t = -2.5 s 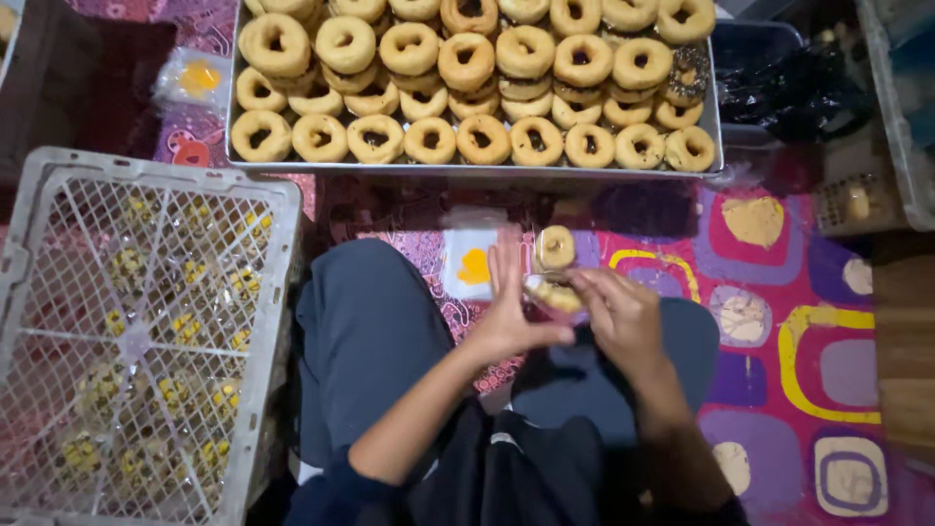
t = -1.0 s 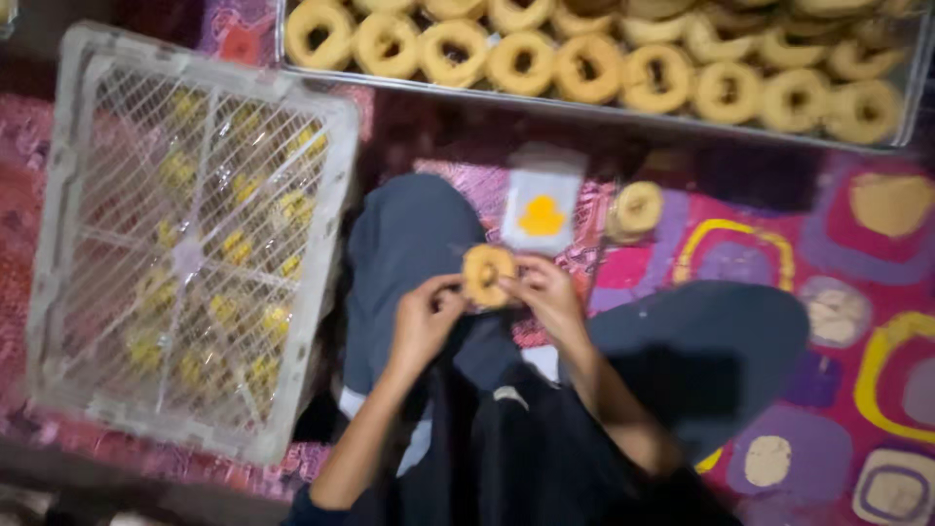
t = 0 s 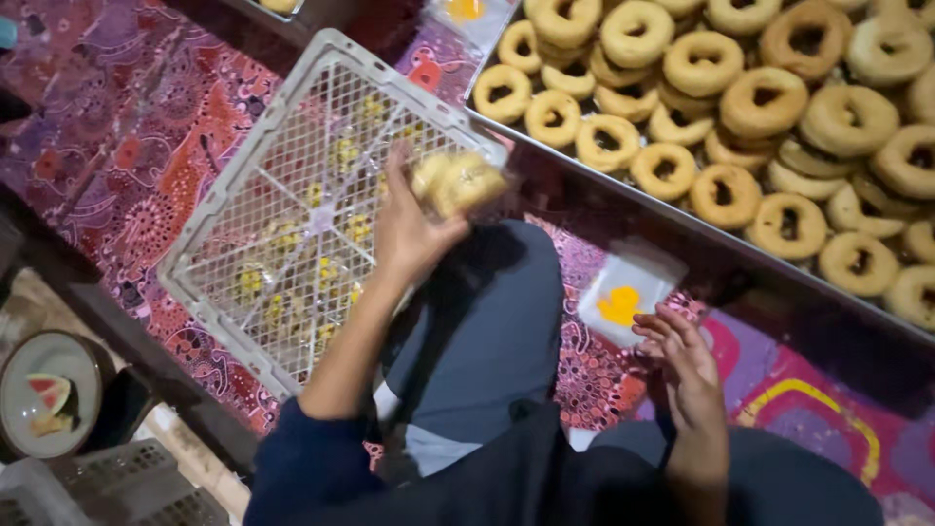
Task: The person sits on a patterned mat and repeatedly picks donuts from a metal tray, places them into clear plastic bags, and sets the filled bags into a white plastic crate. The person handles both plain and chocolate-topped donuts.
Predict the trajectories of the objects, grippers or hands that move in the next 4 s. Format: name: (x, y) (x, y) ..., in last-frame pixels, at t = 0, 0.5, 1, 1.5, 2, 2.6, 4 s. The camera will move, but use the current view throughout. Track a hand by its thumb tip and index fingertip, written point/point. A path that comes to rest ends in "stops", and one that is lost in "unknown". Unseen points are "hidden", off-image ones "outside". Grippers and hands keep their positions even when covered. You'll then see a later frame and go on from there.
white plastic crate: (321, 219) (321, 219) (304, 205) (319, 216) (314, 212) (315, 218) (309, 209)
bagged donut: (435, 178) (414, 131) (408, 126) stops
stack of bagged donuts: (472, 186) (449, 160) (442, 150) (451, 143) stops
left hand: (478, 222)/(417, 149) (454, 172)/(401, 99) (403, 120)/(352, 67) (271, 64)/(271, 80) (270, 60)/(272, 76) (275, 58)/(265, 84) (271, 96)/(268, 108)
right hand: (667, 336)/(657, 306) (471, 222)/(497, 179) (475, 156)/(480, 119) (494, 141)/(497, 140) (494, 140)/(491, 142) (491, 150)/(488, 151) (493, 152)/(489, 152)

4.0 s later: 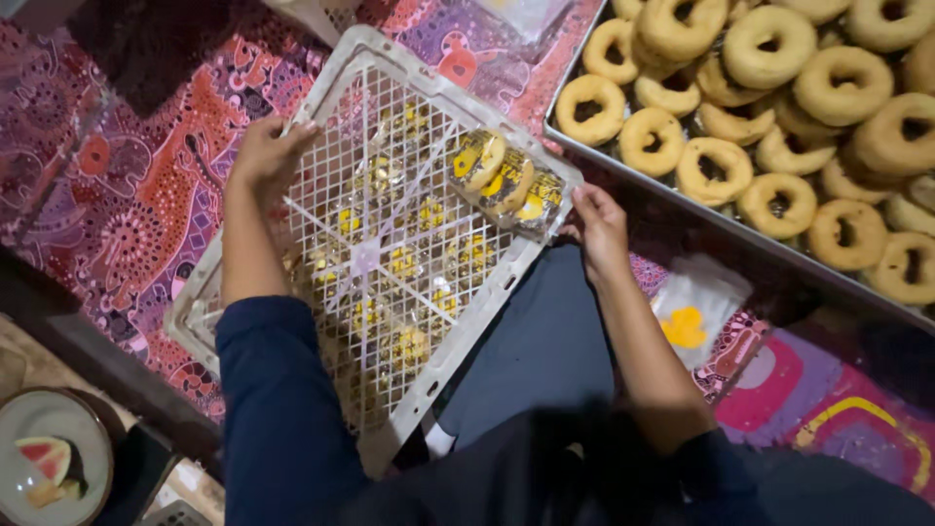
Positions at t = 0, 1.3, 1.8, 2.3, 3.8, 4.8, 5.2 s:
white plastic crate: (365, 257) (425, 280) stops
golden donut with chocolate side: hidden outside outside outside outside (624, 362) (782, 366)
clear bag with yellow logo: hidden hidden (697, 330) (685, 251) (830, 522) (616, 369) (780, 371)
left hand: (312, 131)/(307, 142) (616, 264)/(606, 212) (677, 341)/(687, 277) (691, 244)/(699, 248) (846, 503)/(854, 515) (604, 369)/(597, 358) (672, 321)/(664, 288)
right hand: (576, 190)/(567, 187) (677, 322)/(714, 297) (685, 293)/(692, 296) (922, 327)/(929, 293) outside (639, 371)/(645, 372) (791, 366)/(812, 366)

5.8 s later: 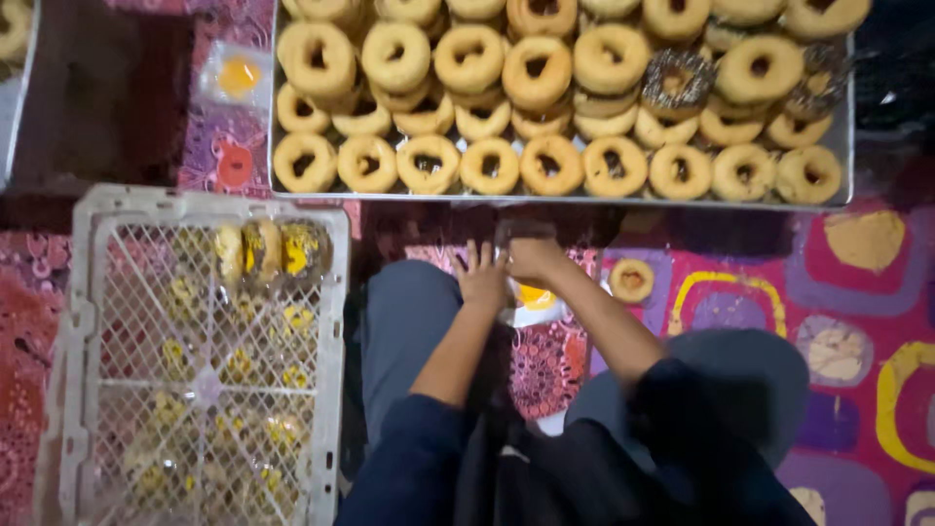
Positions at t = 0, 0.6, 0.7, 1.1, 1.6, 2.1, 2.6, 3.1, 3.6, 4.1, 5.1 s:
chocolate sprinkle donut: (611, 58) (611, 58) (603, 56) (578, 330) (578, 326) (583, 422) (540, 513) (570, 524) (505, 396) (527, 327) (640, 272)
clear bag with yellow logo: (533, 288) (412, 235) (430, 234) (505, 251) (563, 357) (580, 482) outside outside (500, 408) (527, 330) (637, 275)
clear bag with yellow logo: hidden hidden hidden hidden hidden (517, 341) (517, 341) (517, 341) (517, 341) (517, 341) (429, 252)
left hand: (515, 305)/(505, 248) (409, 236)/(442, 227) (417, 235)/(453, 227) (495, 232)/(532, 222) (573, 309)/(589, 298) (567, 369)/(581, 353) (560, 436)/(569, 420) (565, 493)/(575, 482) (471, 385)/(479, 382) (473, 386)/(454, 342) (417, 251)/(448, 240)
right hand: (509, 266)/(514, 260) (598, 136)/(584, 102) (623, 80)/(625, 56) (611, 299)/(580, 274) (605, 335)/(644, 283) (606, 371)/(599, 352) (719, 397)/(725, 382) (690, 388)/(696, 359) (545, 371)/(536, 366) (550, 330)/(549, 314) (477, 330)/(466, 304)

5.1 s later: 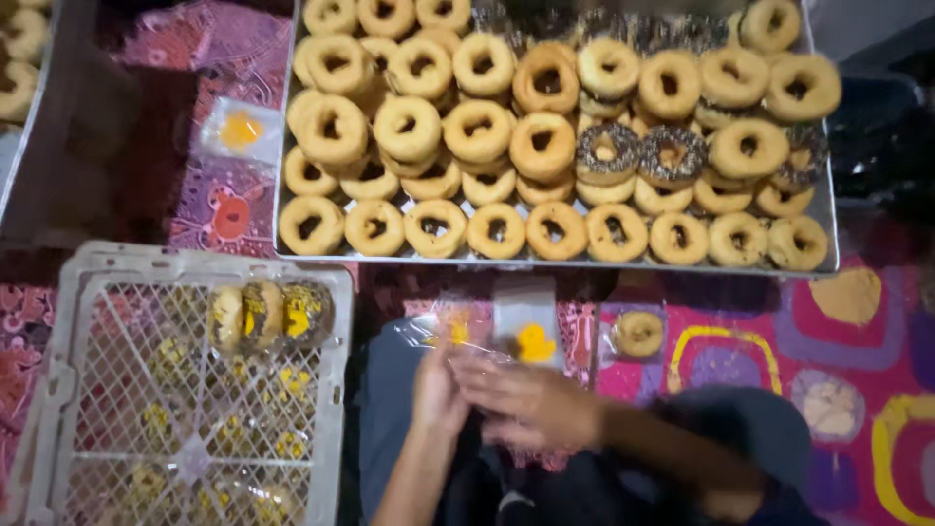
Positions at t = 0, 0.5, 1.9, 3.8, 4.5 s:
golden donut with chocolate side: (636, 342) (636, 342) (636, 342) (300, 387) (215, 327)
clear bag with yellow logo: hidden hidden hidden (306, 384) (215, 330)
chocolate sprinkle donut: (637, 332) (637, 332) (637, 332) (280, 393) (186, 323)
clear bag with yellow logo: (634, 335) (634, 335) (634, 335) (281, 392) (186, 323)
chocolate sprinkle donut: (478, 131) (551, 236) hidden (263, 400) (161, 331)
clear bag with yellow logo: (446, 330) (418, 327) outside (259, 410) (161, 331)
left hand: (427, 319)/(455, 306) (407, 289)/(441, 269) outside/(595, 514) (327, 428)/(221, 393) (370, 329)/(354, 297)
right hand: (489, 402)/(478, 376) (568, 259)/(575, 231) (676, 504)/(678, 470) (579, 388)/(573, 362) (611, 360)/(609, 346)

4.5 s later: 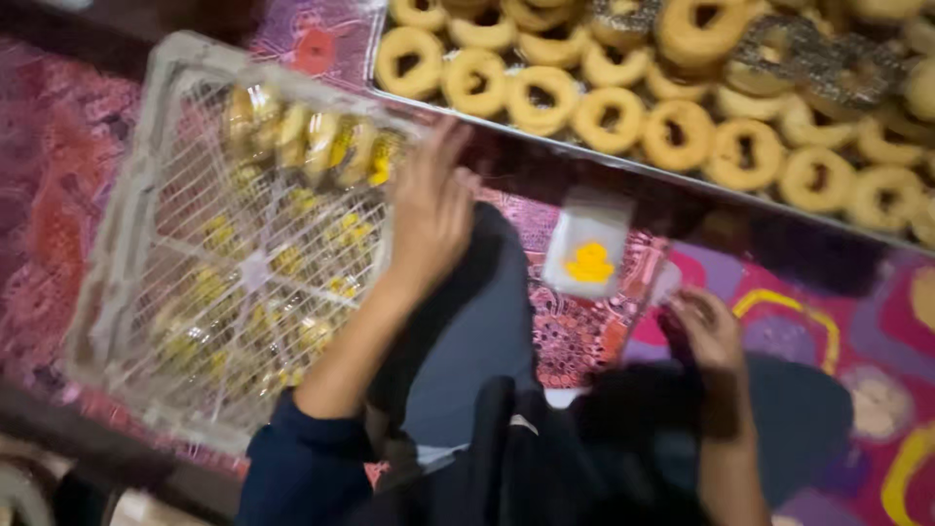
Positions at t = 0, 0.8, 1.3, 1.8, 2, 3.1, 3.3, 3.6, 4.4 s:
chocolate sprinkle donut: (704, 22) (704, 22) (679, 205) (651, 344) (665, 360) (639, 473) (634, 493) (546, 347) (691, 288)
clear bag with yellow logo: (589, 254) (561, 234) (554, 206) (643, 263) (660, 296) (669, 508) (634, 475) (545, 344) (689, 291)
clear bag with yellow logo: hidden hidden hidden hidden hidden (610, 304) (610, 304) (610, 304) (602, 275)
left hand: (465, 186)/(459, 147) (538, 206)/(566, 218) (517, 176)/(562, 169) (650, 270)/(654, 233) (677, 300)/(692, 274) (645, 504)/(655, 515) (643, 442)/(671, 449) (505, 333)/(509, 337) (575, 291)/(578, 224)
right hand: (678, 307)/(679, 294) (584, 302)/(585, 271) (716, 215)/(685, 186) (682, 355)/(676, 308) (701, 369)/(696, 318) (801, 422)/(828, 357) (625, 483)/(619, 449) (580, 338)/(578, 324) (616, 263)/(624, 252)

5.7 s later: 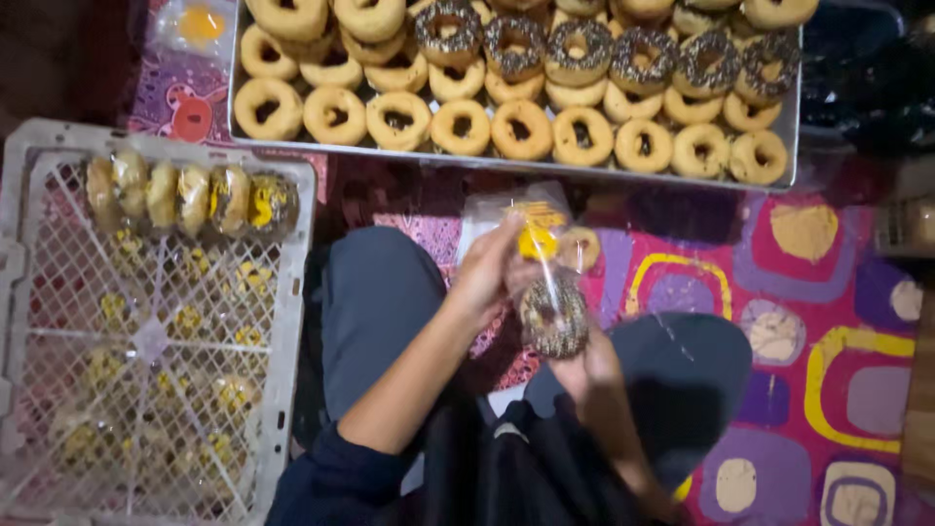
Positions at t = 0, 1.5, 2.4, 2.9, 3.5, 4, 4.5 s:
chocolate sprinkle donut: (554, 317) (507, 415) (581, 261) (598, 254) stops
clear bag with yellow logo: (535, 244) (508, 408) (579, 262) (596, 257) stops
chocolate sprinkle donut: (768, 69) (768, 69) (768, 69) (768, 69) (818, 67) (597, 322) (582, 385)
clear bag with yellow logo: hidden (492, 278) (521, 250) (510, 248) (490, 231) (561, 273) (579, 357)
left hand: (520, 225)/(541, 216) (493, 350)/(507, 344) (521, 255)/(520, 220) (508, 254)/(486, 221) (465, 221)/(488, 215) (570, 274)/(585, 264) (548, 328)/(553, 299)
right hand: (579, 303)/(553, 285) (535, 351)/(525, 344) (554, 242)/(567, 224) (520, 250)/(516, 225) (760, 119)/(882, 50) (580, 332)/(706, 278) (607, 339)/(600, 324)

